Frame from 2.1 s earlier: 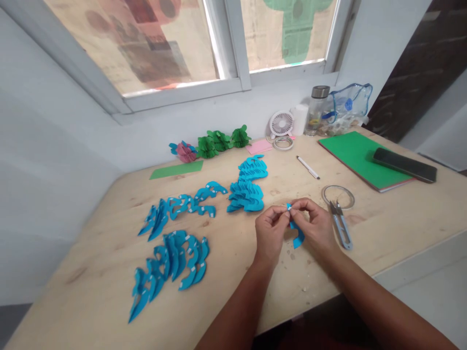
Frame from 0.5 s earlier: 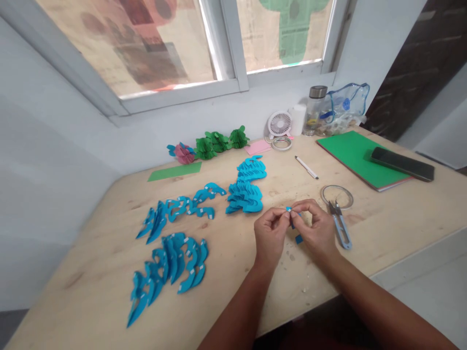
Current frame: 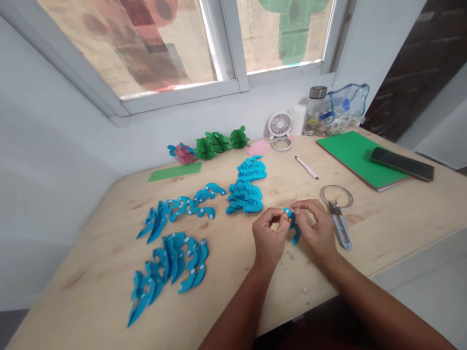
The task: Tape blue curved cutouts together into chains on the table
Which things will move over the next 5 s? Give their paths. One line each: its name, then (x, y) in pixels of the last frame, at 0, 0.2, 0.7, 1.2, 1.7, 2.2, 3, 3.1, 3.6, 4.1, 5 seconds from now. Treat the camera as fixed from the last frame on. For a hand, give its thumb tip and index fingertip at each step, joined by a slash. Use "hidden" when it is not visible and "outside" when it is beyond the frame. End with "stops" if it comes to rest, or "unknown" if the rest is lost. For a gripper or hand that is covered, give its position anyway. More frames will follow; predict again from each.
left hand: (287, 215)/(289, 218) (289, 216)/(292, 219) (292, 215)/(294, 218) (291, 215)/(292, 216) (294, 218)/(294, 220) stops
right hand: (297, 211)/(293, 213) (295, 209)/(291, 212) (291, 207)/(294, 213) (292, 207)/(294, 212) (328, 199)/(325, 198) (342, 208)/(339, 206) (342, 208)/(337, 206) (342, 208)/(338, 206) (343, 207)/(341, 207) (342, 207)/(338, 208) (341, 202)/(338, 205)

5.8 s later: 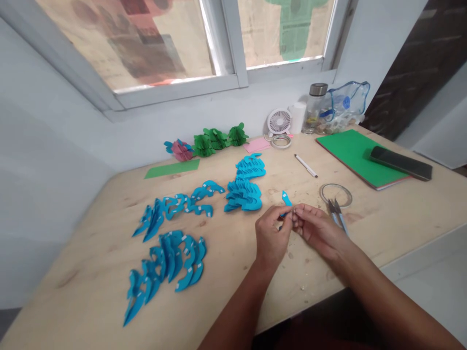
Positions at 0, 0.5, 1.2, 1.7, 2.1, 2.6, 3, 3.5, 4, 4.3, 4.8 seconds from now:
blue curved paper cutout: (287, 207) (286, 209) (287, 210) (289, 212) (288, 212) (290, 212) (289, 213) (295, 214) (293, 214) stops
left hand: (288, 215)/(296, 211) (289, 215)/(294, 213) (290, 214)/(292, 212) (290, 215)/(291, 212) (293, 216)/(293, 212) (292, 217)/(295, 210) (289, 216)/(284, 200) (297, 218)/(295, 222) stops

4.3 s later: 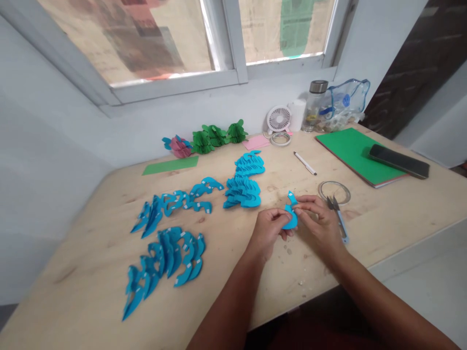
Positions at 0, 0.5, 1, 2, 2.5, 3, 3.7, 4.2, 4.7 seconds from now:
right hand: (298, 211)/(293, 210) (298, 214)/(294, 214) (299, 213)/(294, 212) (302, 218)/(292, 219) (302, 216)/(292, 216) (301, 218)/(295, 219) (300, 216)/(297, 219) (306, 219)/(297, 215) (298, 215)/(297, 217)

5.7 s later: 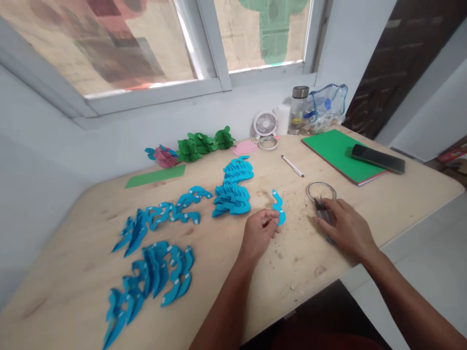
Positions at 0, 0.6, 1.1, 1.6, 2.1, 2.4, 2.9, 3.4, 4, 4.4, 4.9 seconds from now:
thin roll of white tape: (321, 193) (321, 193) (319, 198) (293, 208) (297, 208) (295, 209) (277, 207) (277, 215) (273, 226) stops
blue-gray thread snips: (324, 218) (343, 199) (331, 204) (332, 203) (336, 202) (339, 200) (346, 213) (336, 202) (322, 218) stops
left hand: (278, 220)/(279, 219) (276, 223)/(278, 224) (276, 217)/(279, 213) (295, 228)/(298, 228) (298, 229)/(298, 231) (297, 228)/(296, 231) (286, 220)/(285, 221) (287, 222)/(295, 215) (282, 220)/(288, 215) (280, 221)/(286, 216) (283, 222)/(289, 219)
right hand: (318, 217)/(321, 204) (334, 203)/(335, 192) (325, 209)/(324, 209) (317, 207)/(313, 200) (318, 200)/(314, 195) (320, 201)/(321, 203) (319, 215)/(324, 219) (318, 201)/(317, 196) (316, 202)/(303, 219) stops

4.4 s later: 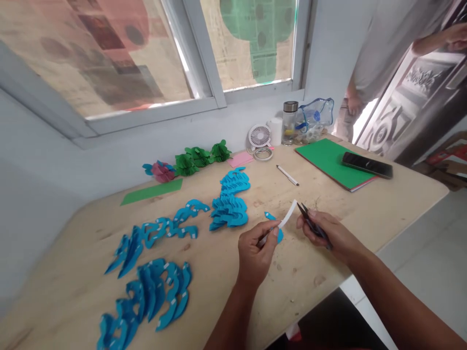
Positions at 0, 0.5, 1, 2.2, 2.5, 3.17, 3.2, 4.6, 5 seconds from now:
thin roll of white tape: (267, 236) (268, 236) (268, 237) (267, 237) (267, 236) (266, 236) (266, 236) (279, 239) (278, 238)
blue-gray thread snips: (314, 226) (314, 225) (312, 221) (307, 219) (307, 218) (309, 218) (309, 218) (311, 231) (312, 230)
left hand: (276, 231)/(282, 226) (278, 232)/(285, 228) (279, 232)/(284, 229) (279, 231)/(282, 230) (279, 231)/(282, 230) (279, 230)/(281, 230) (279, 230)/(281, 230) (275, 233)/(278, 233) (272, 231)/(274, 231)
right hand: (307, 210)/(300, 230) (306, 210)/(300, 229) (305, 211)/(304, 231) (301, 219)/(298, 232) (299, 220)/(300, 231) (300, 218)/(302, 231) stops

